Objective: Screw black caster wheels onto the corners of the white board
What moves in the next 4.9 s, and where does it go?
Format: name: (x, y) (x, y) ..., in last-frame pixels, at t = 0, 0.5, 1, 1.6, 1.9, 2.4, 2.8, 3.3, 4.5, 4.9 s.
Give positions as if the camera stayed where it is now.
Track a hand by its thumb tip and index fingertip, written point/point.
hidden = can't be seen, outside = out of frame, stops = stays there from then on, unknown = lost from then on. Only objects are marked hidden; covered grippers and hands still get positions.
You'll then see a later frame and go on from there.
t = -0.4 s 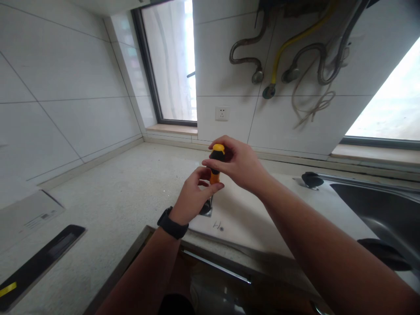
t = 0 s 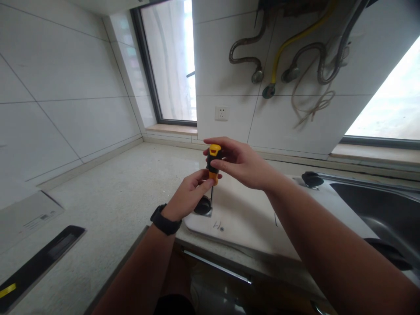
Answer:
left hand: (216, 180)/(220, 175) (217, 179)/(221, 177) (222, 184)/(217, 178) (221, 182)/(215, 177) (216, 181)/(218, 178) (220, 181)/(217, 179) (220, 185)/(215, 178) (212, 178)/(215, 176) (197, 193)/(202, 198) (197, 194)/(203, 198)
right hand: (211, 165)/(203, 145) (214, 163)/(202, 143) (205, 163)/(212, 148) (204, 162)/(214, 150) (214, 163)/(202, 144) (206, 159)/(202, 145) (203, 165)/(200, 149) (210, 164)/(196, 147) (210, 169)/(200, 153) (208, 168)/(200, 148)

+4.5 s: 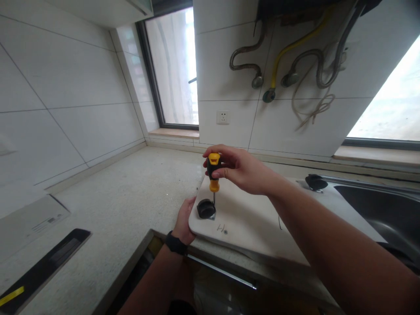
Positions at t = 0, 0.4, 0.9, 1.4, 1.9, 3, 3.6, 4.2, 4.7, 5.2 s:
yellow and black screwdriver: (214, 183) (215, 182) (215, 184) (215, 182) (219, 180) (252, 180) (233, 198) (227, 196) (214, 201) (218, 202)
white board: (270, 214) (270, 214) (270, 214) (270, 214) (272, 213) (287, 215) (284, 220) (277, 221) stops
black caster wheel: (206, 209) (206, 209) (206, 209) (206, 209) (207, 209) (234, 230) (239, 232) stops
left hand: (200, 196)/(205, 201) (200, 197)/(206, 201) (201, 195)/(208, 198) (201, 196)/(206, 200) (201, 197)/(207, 198) (224, 226)/(208, 197) (237, 244)/(209, 208) (233, 249)/(208, 209) (229, 252)/(208, 208) (220, 245)/(207, 208)
right hand: (213, 173)/(204, 158) (212, 171)/(203, 152) (216, 178)/(205, 161) (214, 173)/(207, 156) (216, 167)/(214, 150) (257, 167)/(257, 143) (236, 185)/(227, 162) (232, 185)/(224, 162) (224, 187)/(209, 165) (207, 190)/(216, 166)

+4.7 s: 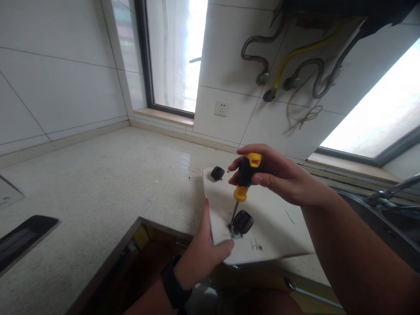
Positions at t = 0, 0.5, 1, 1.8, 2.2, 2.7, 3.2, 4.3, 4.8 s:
yellow and black screwdriver: (241, 190) (239, 191) (240, 194) (241, 193) (241, 190) (242, 190) (241, 189) (262, 210) (262, 211)
left hand: (235, 239)/(208, 197) (222, 233)/(207, 197) (236, 208)/(235, 201) (252, 199)/(250, 197) (255, 199)/(245, 187) (253, 193)/(257, 189) (252, 194)/(244, 195) (224, 228)/(222, 213) (225, 230)/(222, 212)
right hand: (251, 176)/(237, 153) (230, 179)/(236, 155) (242, 184)/(236, 163) (247, 180)/(231, 153) (233, 175)/(240, 160) (242, 176)/(232, 155) (229, 172)/(242, 159) (274, 201)/(271, 171) (257, 193)/(273, 177)

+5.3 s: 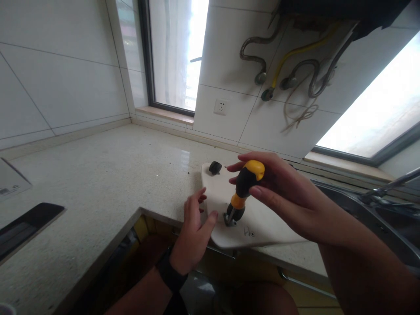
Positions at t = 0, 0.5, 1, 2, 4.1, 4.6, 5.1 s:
yellow and black screwdriver: (239, 198) (240, 192) (239, 191) (288, 181) hidden (300, 278) (299, 280)
black caster wheel: (236, 213) (236, 213) (236, 213) (236, 208) (238, 194) stops
left hand: (213, 211)/(207, 192) (242, 201)/(238, 200) (238, 199)/(242, 196) (214, 209)/(217, 207) (224, 241)/(220, 253) (229, 254)/(226, 266) (221, 247)/(223, 254)
right hand: (251, 191)/(240, 159) (237, 178)/(246, 154) (235, 172)/(248, 161) (315, 171)/(321, 169) unknown

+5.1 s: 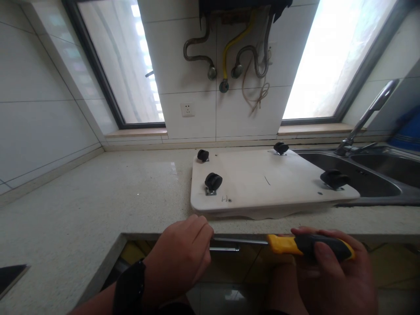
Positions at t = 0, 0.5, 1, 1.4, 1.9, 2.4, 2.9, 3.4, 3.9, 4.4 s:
yellow and black screwdriver: (285, 244) (284, 246) (274, 233) (288, 229) (298, 221) (296, 204) (287, 189) (277, 175) (258, 167) (239, 161)
small dark screw: (212, 240) (213, 234) (214, 229) (226, 222) (236, 211) (229, 200) (224, 194) (220, 190) (214, 191) (207, 188)
left hand: (203, 241)/(208, 248) (209, 234)/(210, 246) (206, 220)/(213, 231) (202, 214)/(208, 223) (215, 236)/(207, 226) (207, 216)/(207, 228) (197, 179)/(208, 167) (200, 182)/(212, 174) (194, 190)/(192, 180) (192, 193)/(193, 179)
right hand: (312, 237)/(324, 236) (313, 246)/(329, 241) (297, 224)/(297, 226) (309, 221)/(308, 222) (317, 218)/(317, 215) (318, 195)/(327, 194) (309, 177)/(325, 174) (296, 159)/(312, 156) (266, 150)/(279, 145) (247, 148)/(254, 134)

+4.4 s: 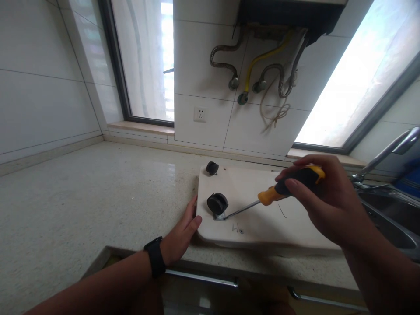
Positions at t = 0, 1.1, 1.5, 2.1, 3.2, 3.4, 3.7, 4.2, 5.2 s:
yellow and black screwdriver: (270, 194) (242, 173) (243, 175) (239, 175) stops
right hand: (285, 182)/(294, 166) (248, 161)/(230, 135) (237, 160)/(242, 150) (238, 157)/(231, 140) (238, 152)/(231, 138) (236, 157)/(229, 140) (234, 152)/(243, 146) (228, 160)/(240, 151) (231, 158)/(237, 148)

